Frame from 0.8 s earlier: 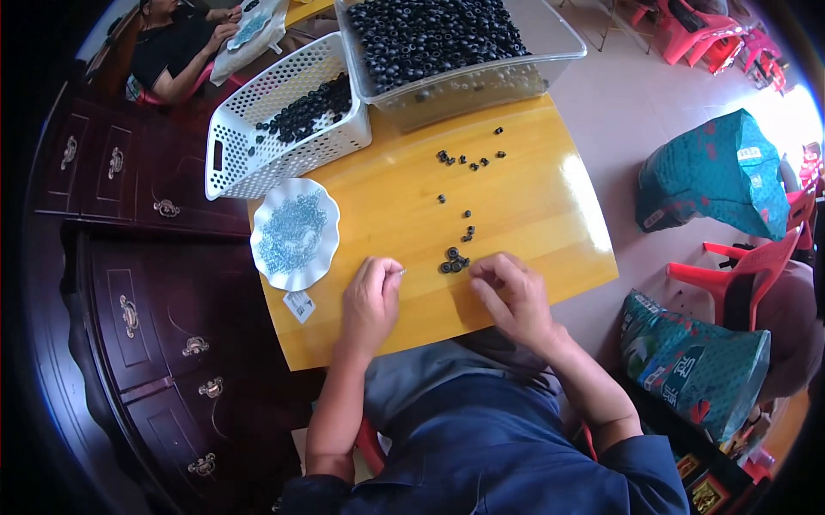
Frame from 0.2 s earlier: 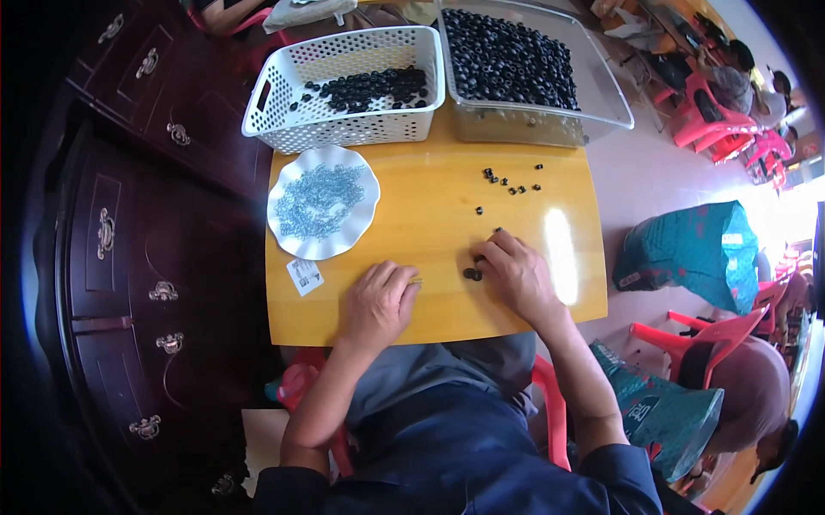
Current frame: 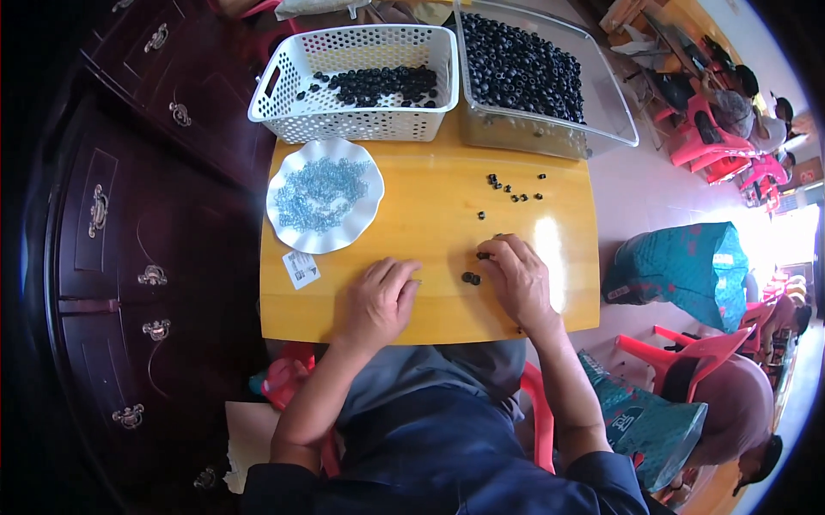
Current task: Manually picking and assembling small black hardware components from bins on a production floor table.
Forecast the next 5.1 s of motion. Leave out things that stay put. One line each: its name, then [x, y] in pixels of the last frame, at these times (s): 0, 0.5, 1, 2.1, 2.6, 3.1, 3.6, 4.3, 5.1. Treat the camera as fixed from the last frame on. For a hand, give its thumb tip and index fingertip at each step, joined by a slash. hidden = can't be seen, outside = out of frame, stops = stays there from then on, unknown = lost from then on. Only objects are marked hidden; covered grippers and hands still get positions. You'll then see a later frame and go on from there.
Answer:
round black plastic cap: [483, 255] [596, 239] [594, 254] hidden hidden hidden [488, 317] [489, 315] [498, 304]
left hand: [416, 285]/[415, 272] [528, 362]/[538, 350] [518, 362]/[533, 335] [532, 370]/[551, 370] [466, 317]/[486, 292] [466, 323]/[489, 299] [472, 320]/[485, 294] [474, 318]/[486, 285] [483, 308]/[490, 274]
right hand: [489, 263]/[487, 254] [599, 245]/[595, 233] [605, 263]/[598, 249] [597, 303]/[587, 297] [487, 314]/[480, 299] [492, 320]/[482, 318] [497, 316]/[490, 314] [495, 319]/[485, 309] [500, 310]/[495, 301]

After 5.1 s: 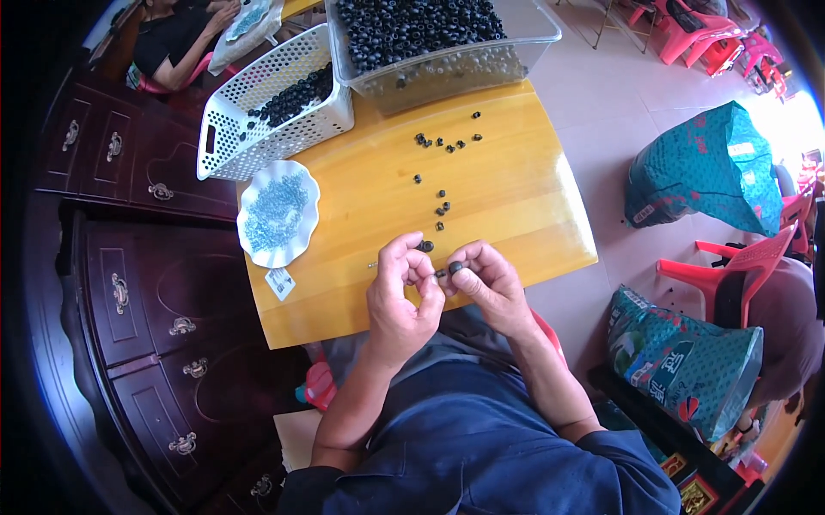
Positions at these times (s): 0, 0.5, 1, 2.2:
round black plastic cap: [455, 268] [456, 265] [457, 262] [474, 246]
small black plastic insert: [440, 273] [447, 271] [441, 263] [414, 213]
left hand: [434, 276]/[422, 240] [445, 281]/[446, 265] [438, 267]/[435, 260] [370, 268]/[369, 262]
right hand: [457, 274]/[453, 265] [458, 270]/[454, 259] [458, 268]/[456, 260] [483, 248]/[473, 241]

